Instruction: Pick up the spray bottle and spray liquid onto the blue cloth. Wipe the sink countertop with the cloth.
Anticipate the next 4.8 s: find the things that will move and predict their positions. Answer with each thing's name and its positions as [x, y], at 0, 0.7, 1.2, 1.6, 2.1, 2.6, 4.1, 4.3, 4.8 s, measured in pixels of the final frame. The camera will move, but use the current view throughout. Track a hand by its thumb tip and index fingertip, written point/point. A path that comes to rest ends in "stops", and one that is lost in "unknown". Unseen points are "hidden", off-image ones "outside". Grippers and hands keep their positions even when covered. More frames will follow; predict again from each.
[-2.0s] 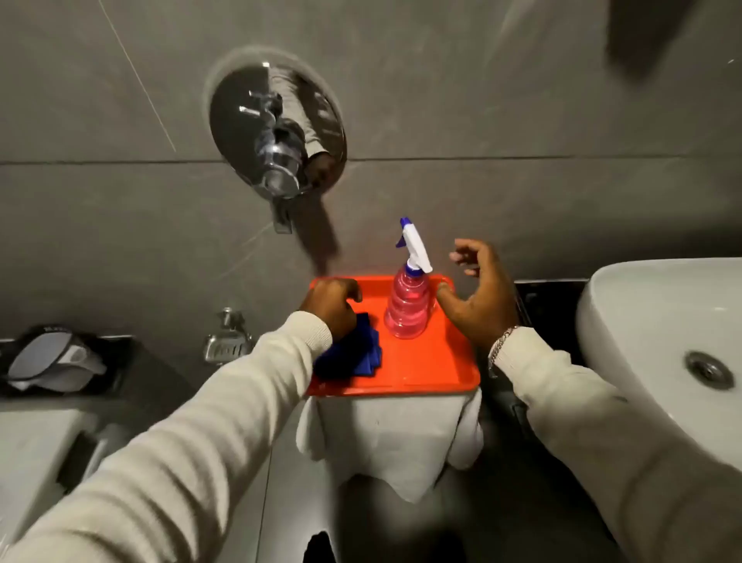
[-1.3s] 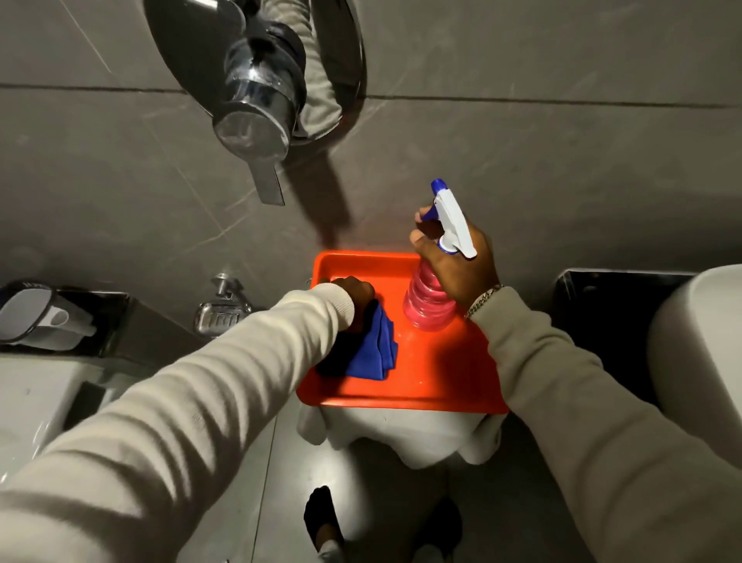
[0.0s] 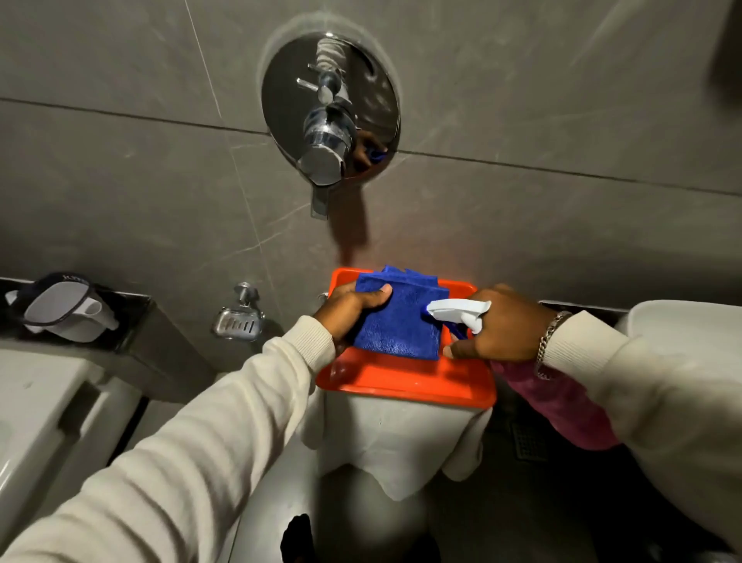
pink spray bottle with white trigger: [531, 381] [537, 381] [519, 302] [453, 294] [439, 288] [451, 285] hidden hidden hidden
blue cloth: [398, 315] [401, 313] [394, 314] [380, 317] [376, 319] [403, 328] outside outside outside
left hand: [391, 292]/[401, 288] [394, 291]/[404, 286] [383, 293]/[390, 289] [370, 300]/[371, 297] [363, 302]/[368, 296] [390, 310]/[400, 304] outside outside outside
right hand: [442, 345]/[421, 306] [453, 342]/[428, 308] [492, 244]/[483, 235] [456, 248]/[453, 248] [433, 243]/[437, 243] [435, 286]/[462, 258] outside outside outside

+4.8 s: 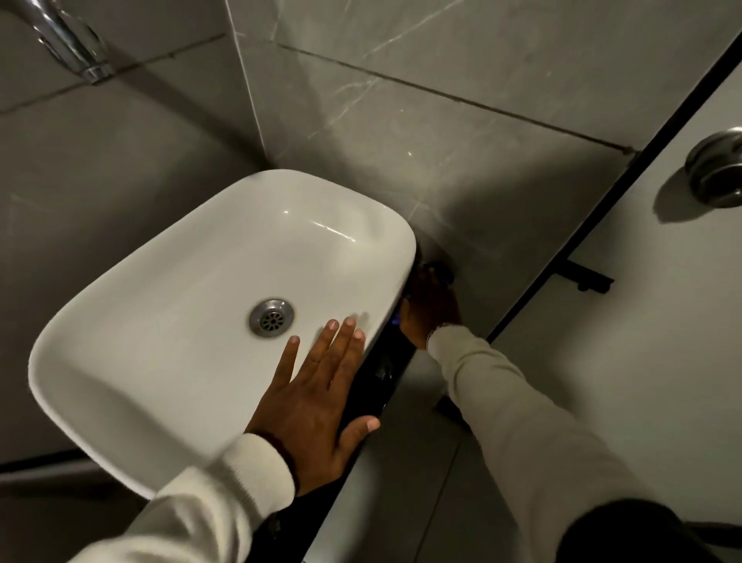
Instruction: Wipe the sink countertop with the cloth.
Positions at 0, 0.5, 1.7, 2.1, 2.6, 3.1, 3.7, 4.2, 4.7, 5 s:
blue cloth: [397, 318] [393, 343] [297, 483] [200, 540] [201, 558] [208, 528] [166, 497] [129, 461] [81, 395] [69, 392]
left hand: [375, 411]/[358, 333] [371, 412]/[356, 335] [227, 516]/[226, 385] [202, 519]/[212, 391] outside/[245, 544] outside/[223, 515] [139, 548]/[171, 489] [69, 503]/[128, 444] [51, 432]/[80, 375] [72, 424]/[81, 373]
right hand: [404, 301]/[412, 268] [392, 325]/[398, 303] [302, 487]/[325, 433] [202, 559]/[246, 496] [244, 465]/[245, 426] [221, 487]/[255, 437] [218, 491]/[253, 428] [193, 497]/[246, 423] [182, 495]/[238, 415] [190, 494]/[244, 415]

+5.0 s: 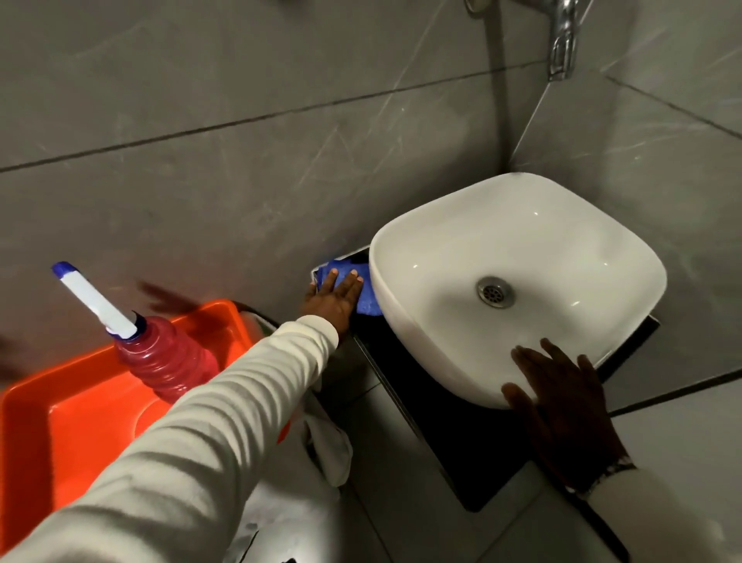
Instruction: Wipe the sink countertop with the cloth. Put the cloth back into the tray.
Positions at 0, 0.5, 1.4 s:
blue cloth: [349, 286] [345, 276] [204, 455]
left hand: [345, 309]/[357, 276] [355, 296]/[354, 276] [169, 555]/[185, 478]
right hand: [510, 384]/[515, 352] [512, 386]/[512, 347] [204, 446]/[205, 436]

